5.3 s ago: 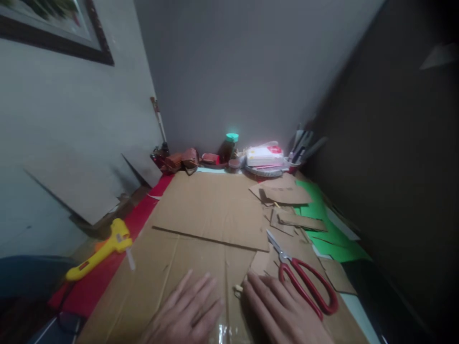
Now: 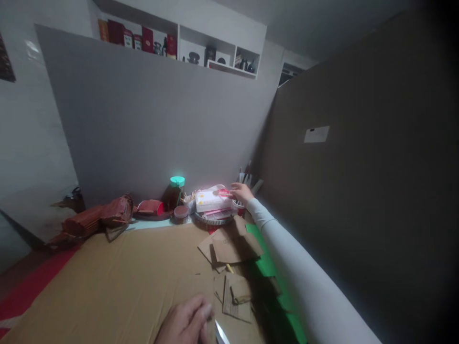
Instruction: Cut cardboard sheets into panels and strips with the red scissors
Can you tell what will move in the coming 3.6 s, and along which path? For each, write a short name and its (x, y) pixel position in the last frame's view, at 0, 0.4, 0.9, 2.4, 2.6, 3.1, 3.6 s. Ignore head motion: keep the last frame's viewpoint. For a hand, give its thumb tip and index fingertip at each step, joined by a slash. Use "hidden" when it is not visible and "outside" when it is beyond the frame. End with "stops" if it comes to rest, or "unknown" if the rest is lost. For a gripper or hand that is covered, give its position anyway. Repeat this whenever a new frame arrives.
large creased cardboard panel: (214, 243) (214, 243) (214, 243) (238, 254) (235, 261) (219, 253) (197, 245)
medium cardboard piece: (235, 248) (235, 248) (233, 248) (273, 246) (275, 244) (274, 267) (281, 292)
yellow pencil: (229, 269) (229, 269) (229, 269) (232, 284) (236, 306) (230, 309) (207, 328)
short cardboard strip: (251, 290) (251, 290) (251, 290) (267, 311) (270, 334) (271, 343) hidden
small taped cardboard square: (235, 300) (235, 300) (235, 300) (230, 310) (219, 341) outside outside
left hand: (212, 300)/(211, 324) (211, 304)/(209, 324) (211, 296)/(211, 295) (226, 241)/(224, 239) (221, 244)/(220, 243) (203, 253)/(202, 247) (179, 257)/(180, 251)
right hand: (227, 186)/(228, 184) (237, 226)/(237, 222) (245, 243)/(245, 237) (283, 241)/(281, 237) (285, 242)/(283, 237) (285, 267)/(281, 260) outside

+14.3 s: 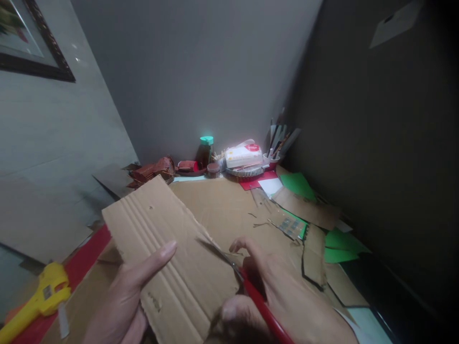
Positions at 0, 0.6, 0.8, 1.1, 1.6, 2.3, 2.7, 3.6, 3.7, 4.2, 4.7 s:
red-handled scissors: (250, 287) (249, 287) (250, 289) (249, 289) (250, 288) (248, 287) (249, 299) (234, 332) (236, 331) (237, 313) (236, 301)
large creased cardboard panel: (171, 260) (175, 263) (176, 263) (175, 264) (180, 265) (180, 267) (174, 279) (160, 315) (161, 316) (173, 312) (180, 304)
left hand: (178, 250)/(177, 236) (187, 249)/(185, 238) (188, 249)/(188, 238) (187, 249)/(189, 239) (195, 255)/(194, 243) (198, 265)/(189, 244) (193, 275)/(184, 243) (171, 334)/(181, 271) (174, 341)/(184, 272) (183, 341)/(184, 269) (174, 338)/(182, 300)
right hand: (215, 301)/(236, 267) (220, 300)/(237, 232) (219, 296)/(239, 229) (224, 291)/(235, 230) (222, 293)/(239, 225) (217, 294)/(238, 222) (217, 296)/(231, 230) (196, 338)/(217, 232) (194, 342)/(217, 234) (196, 316)/(222, 233) (200, 296)/(221, 229)

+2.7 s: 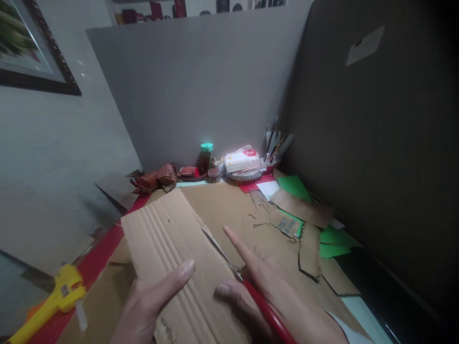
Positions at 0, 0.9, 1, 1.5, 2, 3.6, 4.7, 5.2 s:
red-handled scissors: (249, 286) (236, 307) (238, 307) (239, 295) (238, 286) (233, 283) (232, 269) (235, 271)
large creased cardboard panel: (183, 270) (172, 300) (174, 300) (183, 298) (188, 295) hidden hidden hidden
left hand: (200, 264)/(189, 241) (184, 310)/(188, 265) (186, 315)/(190, 265) (194, 317)/(191, 264) (184, 322)/(189, 292) unknown
right hand: (221, 283)/(231, 228) (205, 309)/(219, 228) (204, 313)/(219, 230) (204, 294)/(224, 230) (207, 280)/(223, 227) (203, 273)/(221, 222) (200, 256)/(221, 217) (200, 258)/(216, 223)

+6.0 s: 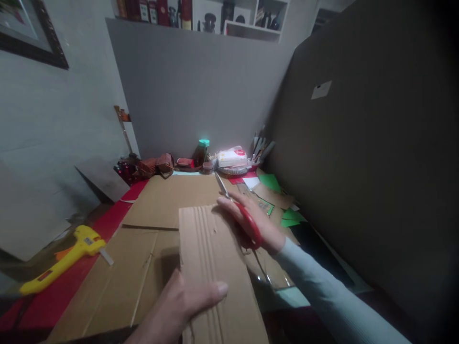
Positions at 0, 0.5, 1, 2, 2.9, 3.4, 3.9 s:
red-handled scissors: (240, 212) (253, 211) (267, 209) (236, 198) (211, 223) (224, 206) (247, 186)
large creased cardboard panel: (217, 277) (174, 261) (178, 258) (178, 201) (147, 199) (154, 202) (217, 222)
left hand: (224, 279)/(217, 248) (181, 245)/(189, 228) (190, 242)/(197, 224) (204, 208)/(209, 209) (188, 195)/(196, 196) (197, 204)/(203, 216) (186, 196)/(198, 197)

